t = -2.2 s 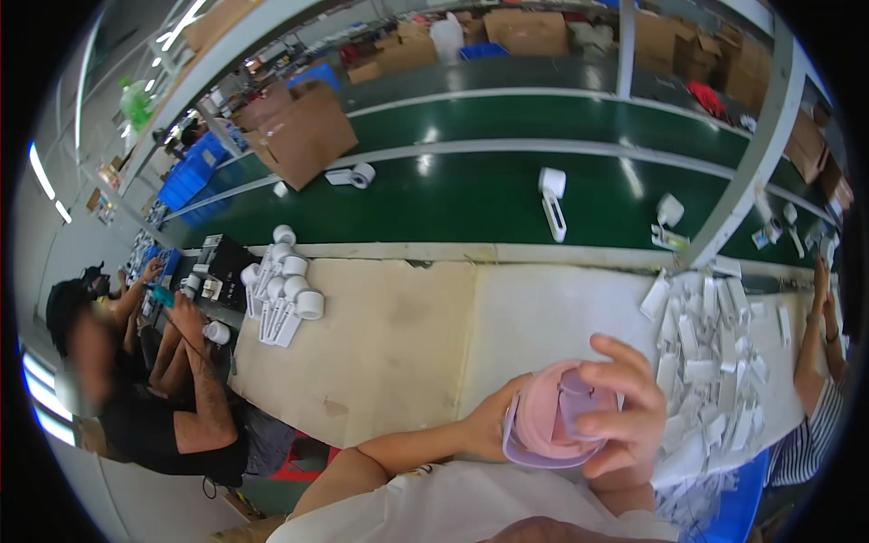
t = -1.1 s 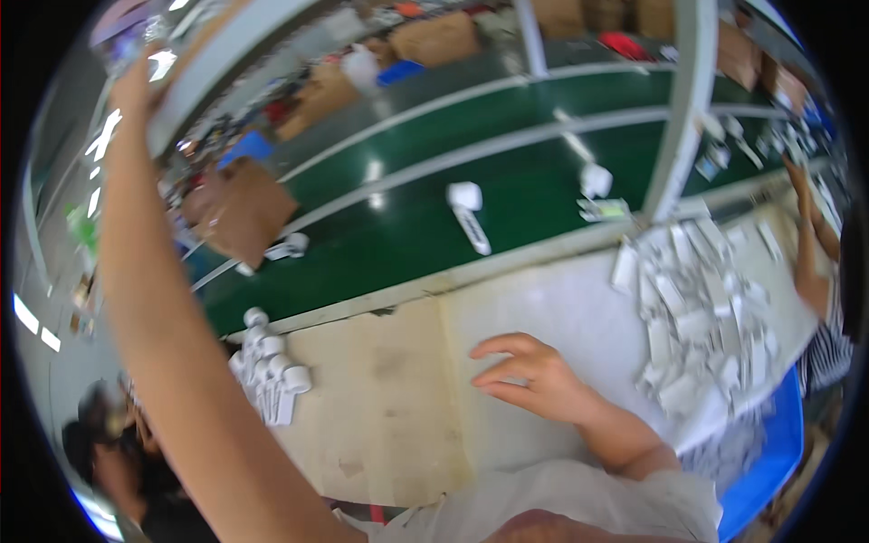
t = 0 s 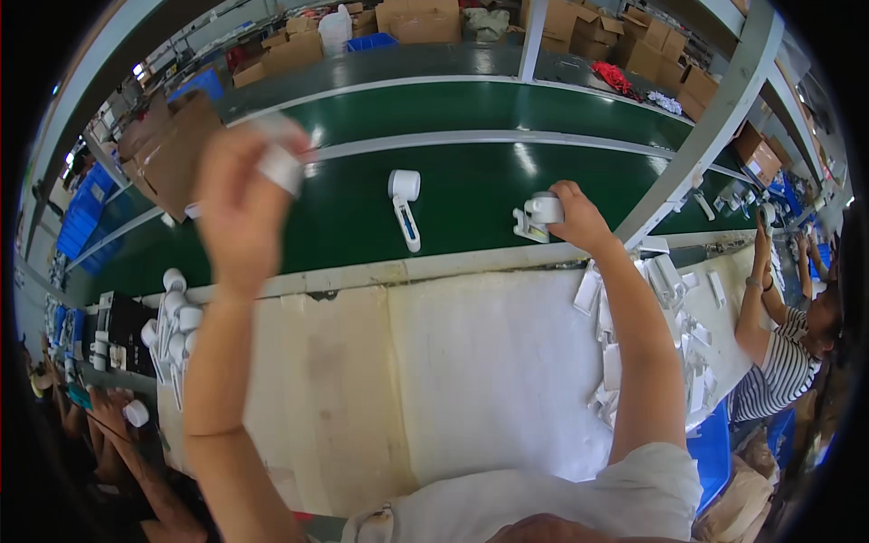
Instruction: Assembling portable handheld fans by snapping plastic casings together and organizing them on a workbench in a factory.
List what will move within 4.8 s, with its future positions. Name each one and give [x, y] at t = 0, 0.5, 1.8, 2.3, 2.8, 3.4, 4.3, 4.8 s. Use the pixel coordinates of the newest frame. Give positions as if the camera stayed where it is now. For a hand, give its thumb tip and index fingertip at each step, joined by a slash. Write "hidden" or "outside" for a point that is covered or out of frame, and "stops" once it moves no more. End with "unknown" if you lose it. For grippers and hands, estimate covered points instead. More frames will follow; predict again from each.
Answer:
white handheld fan with green battery: [539, 217] [481, 366] [469, 390] [474, 386] [480, 404] [432, 364] [426, 365] [423, 372]
white plastic handle cover: hidden hidden hidden hidden hidden [590, 275] [488, 387] [478, 397]
left hand: [264, 147]/[260, 117] [412, 353]/[439, 321] [445, 360]/[463, 358] [461, 384]/[460, 374] [466, 412]/[465, 393] [427, 346]/[450, 337] [441, 364]/[446, 331] [442, 370]/[440, 335]
right hand: [558, 225]/[553, 188] [503, 351]/[486, 323] [519, 375]/[508, 356] [528, 364]/[498, 370] [514, 406]/[502, 373] [578, 269]/[601, 257] [472, 387]/[472, 363] [473, 387]/[471, 365]

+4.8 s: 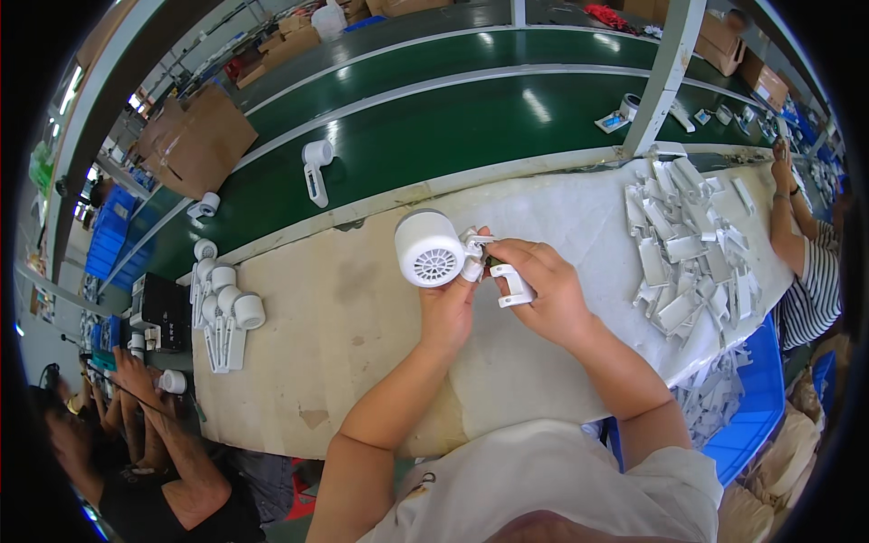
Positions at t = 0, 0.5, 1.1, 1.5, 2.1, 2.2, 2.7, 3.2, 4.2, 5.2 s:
white handheld fan with green battery: [448, 254] [441, 240] [460, 262] [435, 251] [424, 259] [356, 279] [261, 339] stops
white handheld fan with blue battery: [619, 115] [619, 115] [619, 115] [619, 115] [619, 115] [619, 115] [575, 111] [563, 118] [486, 290] [485, 284]
white plastic handle cover: [512, 286] [545, 241] [501, 276] [483, 264] hidden hidden hidden hidden hidden hidden
left hand: [471, 263]/[467, 231] [440, 243]/[451, 224] [475, 269]/[473, 250] [441, 250]/[446, 227] [420, 279]/[414, 261] [350, 308]/[339, 290] [307, 337]/[290, 311] [388, 306]/[388, 291] [483, 269]/[499, 255] [489, 292]/[482, 275]
right hand: [506, 280]/[499, 247] [520, 263]/[525, 222] [499, 293]/[496, 237] [509, 277]/[513, 244] [487, 316]/[480, 289] [494, 302]/[485, 277] [574, 139]/[568, 124] [572, 115]/[581, 86] [538, 241]/[529, 203] [532, 281]/[526, 243]

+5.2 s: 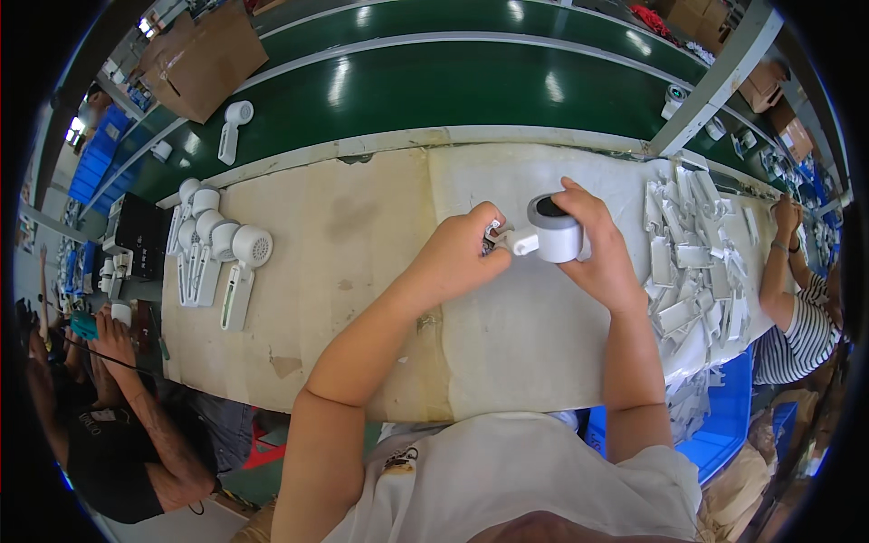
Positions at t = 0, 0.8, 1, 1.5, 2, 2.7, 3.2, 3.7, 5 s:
white handheld fan with blue battery: [530, 238] [476, 198] [478, 201] [470, 198] [464, 190] [464, 193] [457, 199] [435, 197] [267, 263]
white plastic handle cover: hidden hidden hidden hidden hidden [509, 217] [500, 216] [495, 228] hidden
left hand: [502, 252]/[496, 233] [475, 187]/[494, 185] [477, 198]/[495, 189] [476, 197]/[479, 177] [459, 190]/[467, 171] [458, 193]/[471, 172] [472, 202]/[473, 181] [449, 195]/[450, 165] [532, 327]/[553, 309]
right hand: [550, 250]/[555, 208] [533, 245]/[543, 226] [511, 256]/[521, 238] [545, 228]/[549, 224] [657, 246]/[661, 217] [518, 224]/[510, 190] [505, 225]/[506, 191] [504, 251]/[517, 247] [574, 122]/[584, 112]

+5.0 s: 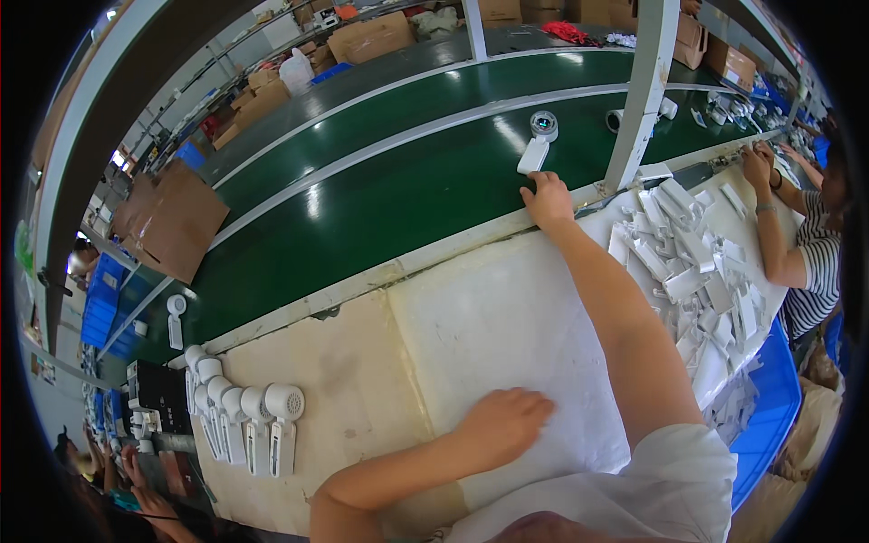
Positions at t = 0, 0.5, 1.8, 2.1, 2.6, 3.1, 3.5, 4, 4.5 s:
white handheld fan with green battery: [255, 424] [255, 424] [255, 424] [255, 424] [255, 424] [255, 424] [233, 400] [223, 396] [211, 398]
white handheld fan with blue battery: [282, 424] [282, 424] [282, 424] [282, 424] [282, 424] [282, 424] [251, 382] [243, 380] [228, 383]
white handheld fan with closed handle: [538, 141] [526, 143] [472, 220] [433, 339] [350, 412] [294, 415] [270, 402] [260, 401] [243, 403]
bunch of white handheld fans: [216, 405] [216, 405] [216, 405] [216, 405] [216, 405] [216, 405] [210, 408] [205, 407] [195, 409]
left hand: [530, 428]/[545, 406] [591, 398]/[600, 393] [544, 308]/[537, 295] [433, 346]/[428, 334] [361, 417]/[346, 403] [303, 424]/[281, 410] [279, 413]/[260, 400] [267, 414]/[249, 401] [249, 416]/[233, 403]
right hand: [525, 194]/[532, 177] [515, 162]/[532, 143] [485, 230]/[477, 213] [477, 356]/[446, 329] [457, 447]/[418, 427] [453, 446]/[430, 436] stops

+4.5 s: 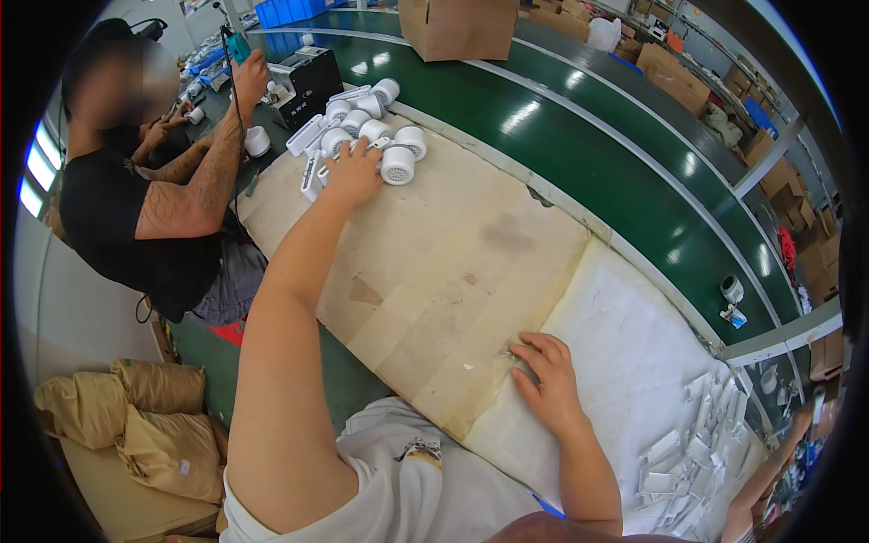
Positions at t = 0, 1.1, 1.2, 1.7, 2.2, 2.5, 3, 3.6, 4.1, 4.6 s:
white handheld fan with blue battery: [732, 300] [732, 300] [732, 300] [722, 278] [651, 317] [636, 339] [636, 323] [641, 334] [638, 339] [623, 355]
left hand: [377, 178]/[376, 156] [542, 259]/[554, 256] [580, 304]/[593, 303] [588, 327]/[599, 325] [633, 283]/[640, 306] [625, 294]/[627, 313] [616, 276]/[626, 296] [610, 329]/[612, 325] [596, 337]/[597, 325] [587, 351]/[595, 336]

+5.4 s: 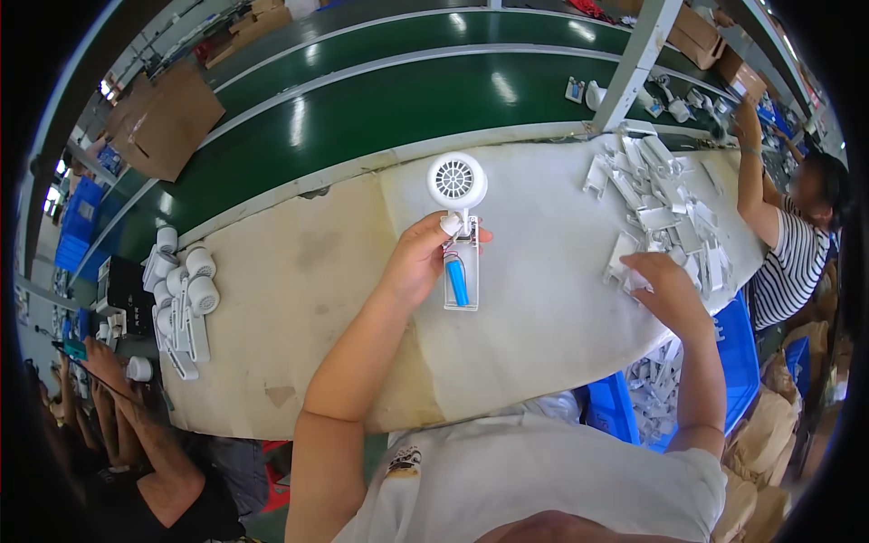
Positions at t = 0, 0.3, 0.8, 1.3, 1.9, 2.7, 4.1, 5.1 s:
white handheld fan with blue battery: [459, 228] [433, 206] [416, 196] [378, 199] [352, 208] [211, 306] hidden hidden
white handheld fan with blue battery: [585, 92] [585, 92] [585, 92] [585, 92] [585, 92] [529, 86] [585, 286] [484, 208]
white plastic handle cover: [619, 259] [537, 248] [490, 227] [418, 212] [411, 228] hidden hidden hidden
left hand: [452, 217]/[475, 219] [425, 199]/[443, 190] [412, 197]/[417, 182] [391, 198]/[386, 181] [353, 196]/[358, 172] [263, 296]/[252, 269] [476, 277]/[478, 266] [454, 243]/[465, 247]
right hand: [638, 295]/[627, 261] [564, 263]/[562, 236] [502, 243]/[497, 196] [426, 217]/[422, 173] [424, 250]/[443, 237] [545, 109]/[550, 82] [560, 264]/[526, 244] [625, 258]/[627, 235]

